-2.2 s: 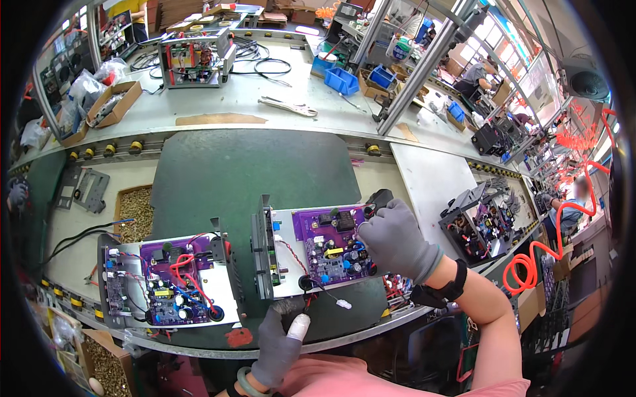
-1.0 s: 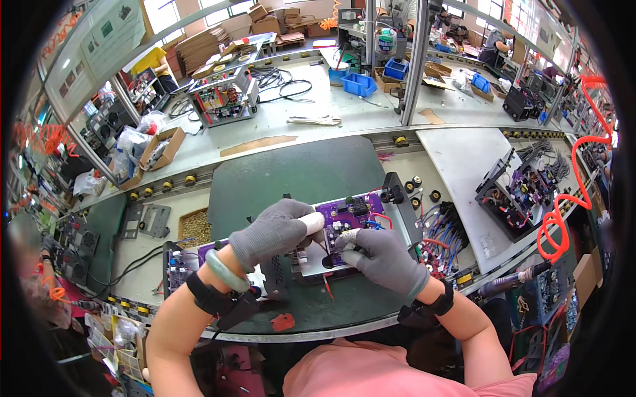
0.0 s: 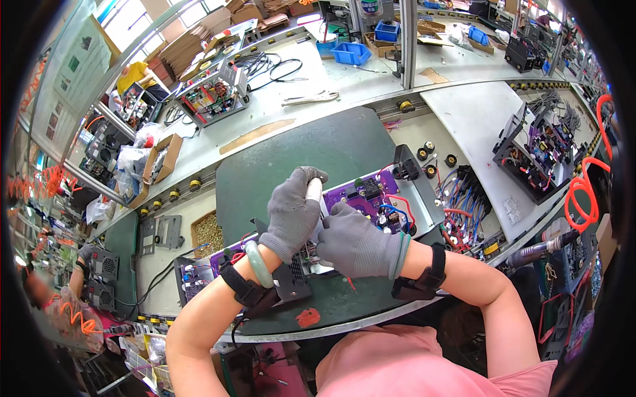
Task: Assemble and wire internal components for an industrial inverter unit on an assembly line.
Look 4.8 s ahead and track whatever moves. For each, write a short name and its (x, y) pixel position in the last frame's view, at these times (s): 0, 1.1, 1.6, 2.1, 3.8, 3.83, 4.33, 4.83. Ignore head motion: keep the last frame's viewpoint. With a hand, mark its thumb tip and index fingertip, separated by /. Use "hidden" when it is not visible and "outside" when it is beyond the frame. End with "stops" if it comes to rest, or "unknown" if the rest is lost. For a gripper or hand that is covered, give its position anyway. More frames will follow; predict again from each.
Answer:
thin black wire with white connector: hidden (325, 215) (315, 245) (319, 252) hidden hidden (327, 250) (327, 250)
left hand: (316, 181)/(321, 177) (306, 214)/(302, 209) (300, 216)/(287, 195) (309, 248)/(292, 211) (309, 235)/(303, 223) (308, 233)/(303, 223) (311, 247)/(289, 214) (309, 247)/(290, 215)
right hand: (336, 261)/(340, 256) (312, 224)/(315, 215) (319, 212)/(322, 208) (323, 220)/(327, 217) (313, 236)/(324, 229) (314, 234)/(322, 228) (312, 215)/(316, 217) (314, 225)/(315, 228)

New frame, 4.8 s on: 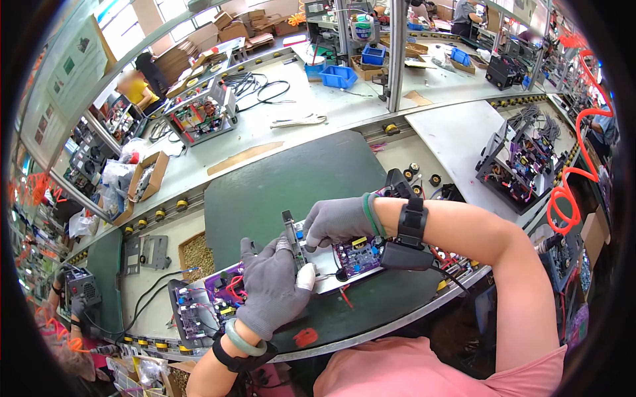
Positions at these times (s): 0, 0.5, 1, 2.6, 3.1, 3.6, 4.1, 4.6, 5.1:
inverter chassis with purple circuit board: (346, 250) (346, 250) (346, 250) (385, 221) (403, 213) (441, 200) (419, 214) (377, 236) (376, 237)
short jumper wire with white plugs: hidden hidden hidden hidden hidden (231, 264) (187, 250) (363, 229) (352, 241)
left hand: (308, 268)/(287, 237) (303, 252)/(286, 231) (291, 239)/(275, 221) (221, 308)/(222, 300) (244, 305)/(241, 294) (240, 269)/(232, 265) (187, 252)/(190, 248) (367, 213)/(366, 210) (361, 224)/(355, 222)
right hand: (311, 247)/(312, 250) (410, 165)/(402, 160) (424, 211)/(422, 208) (448, 174)/(431, 159) (458, 170)/(441, 155) (480, 162)/(469, 156) (468, 178)/(458, 170) (419, 206)/(417, 176) (420, 204)/(418, 178)

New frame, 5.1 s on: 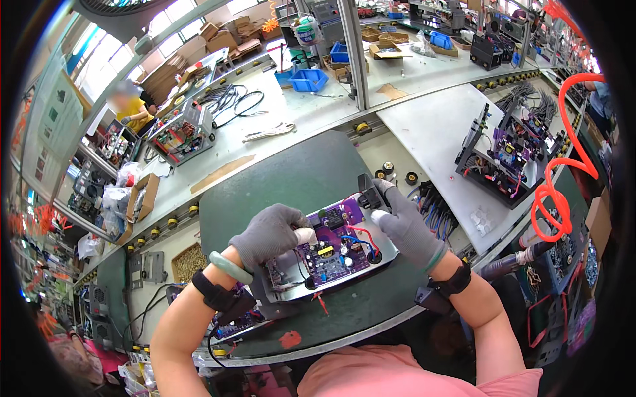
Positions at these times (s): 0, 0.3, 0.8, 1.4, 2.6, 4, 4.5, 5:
inverter chassis with purple circuit board: (326, 250) (327, 249) (323, 248) (323, 248) (323, 248) (388, 207) (367, 224) (326, 247)
short jumper wire with white plugs: (299, 256) (300, 260) (291, 251) (275, 252) (283, 249) hidden hidden (283, 252)
red wire with black terminals: hidden hidden hidden hidden hidden (192, 310) (174, 308) (147, 302)
red wire with black terminals: hidden hidden hidden hidden hidden (193, 313) (173, 308) (143, 298)
left hand: (310, 239)/(308, 235) (317, 241)/(306, 238) (308, 215)/(299, 214) (259, 245)/(261, 218) (270, 250)/(263, 239) (197, 323)/(193, 318) (237, 332)/(231, 324) (150, 314)/(159, 314)
right hand: (374, 214)/(374, 184) (375, 215)/(374, 184) (381, 208)/(384, 174) (276, 245)/(274, 236) (288, 234)/(287, 232) (408, 173)/(397, 161) (393, 190)/(381, 180) (358, 198)/(350, 174)

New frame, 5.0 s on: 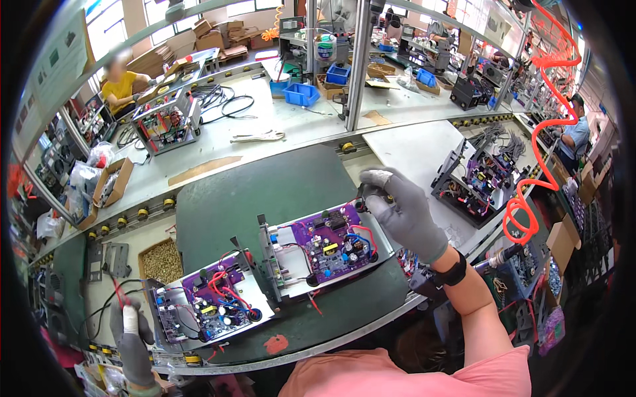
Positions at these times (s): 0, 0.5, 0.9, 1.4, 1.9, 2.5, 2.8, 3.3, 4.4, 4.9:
red wire with black terminals: (121, 295) (396, 214) (393, 195) (370, 215) (360, 227) (353, 230) (358, 232) (359, 241) (343, 212) (342, 232)
red wire with black terminals: (117, 290) (372, 205) (368, 208) (327, 203) (311, 198) (329, 210) (331, 213) (341, 221) (341, 217) (339, 237)
left hand: (125, 309)/(134, 310) (363, 226)/(365, 218) (356, 224)/(354, 217) (329, 218)/(323, 222) (324, 216)/(325, 221) (333, 229)/(335, 223) (333, 230)/(336, 225) (339, 235)/(336, 232) (340, 230)/(338, 224) (337, 230)/(337, 224)
right hand: (369, 199)/(364, 178) (375, 224)/(367, 214) (379, 205)/(370, 203) (359, 223)/(358, 217) (360, 231)/(358, 228) (360, 231)/(361, 229) (359, 232)/(362, 229) (365, 237)/(361, 232) (352, 223)/(358, 217) (353, 220)/(358, 216)

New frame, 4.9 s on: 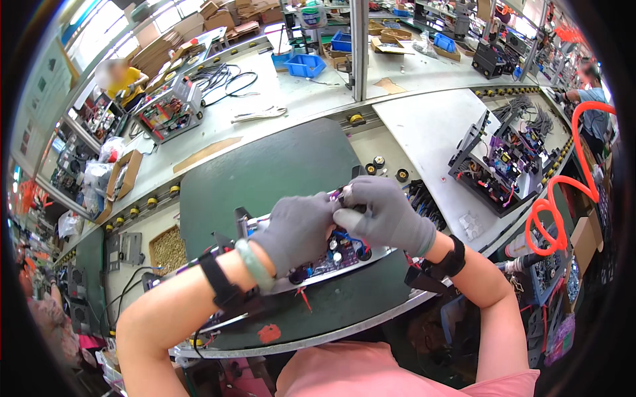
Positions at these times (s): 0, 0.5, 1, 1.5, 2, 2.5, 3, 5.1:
red wire with black terminals: (332, 224) (341, 210) (350, 196) (358, 199) (333, 214) stops
red wire with black terminals: (330, 228) hidden hidden hidden (344, 216) (347, 201) (341, 205) (336, 203)
left hand: (327, 222)/(329, 214) (377, 209)/(373, 208) (353, 203)/(349, 197) (352, 205)/(349, 201) (353, 208)/(353, 200) (348, 204)/(336, 202) (341, 201)/(335, 206) (295, 356)/(295, 342)
right hand: (339, 214)/(345, 210) (380, 202)/(383, 194) (381, 201)/(375, 179) (378, 202)/(371, 180) (376, 201)/(371, 172) (375, 204)/(370, 168) (374, 207)/(372, 179) (415, 183)/(419, 180)

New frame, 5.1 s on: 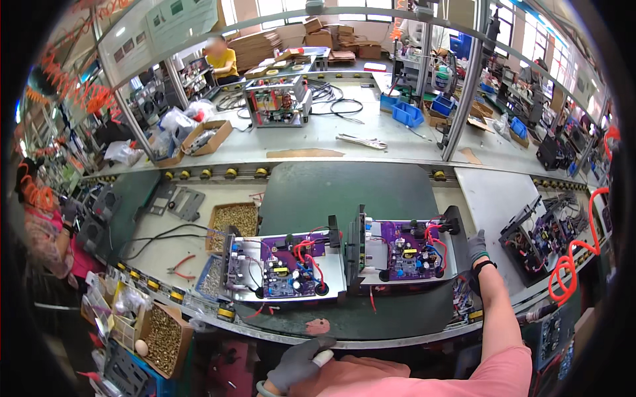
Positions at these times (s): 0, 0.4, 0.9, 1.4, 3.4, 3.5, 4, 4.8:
power cable with blue and brown leads: (467, 283) (469, 278) (373, 348) (329, 330) (338, 300) (335, 300) (317, 297) (326, 290)
left hand: (334, 353)/(335, 342) (338, 347)/(342, 339) (360, 331)/(368, 323) (267, 337)/(262, 321) (329, 304)/(322, 297) (314, 305)/(314, 300) (298, 267)/(307, 255) (308, 268)/(303, 267)
right hand: (465, 245)/(469, 244) (469, 269)/(471, 268) (352, 356)/(354, 348) (348, 336)/(338, 322) (353, 298)/(357, 295) (350, 300)/(354, 291) (325, 272)/(316, 250) (346, 251)/(337, 230)

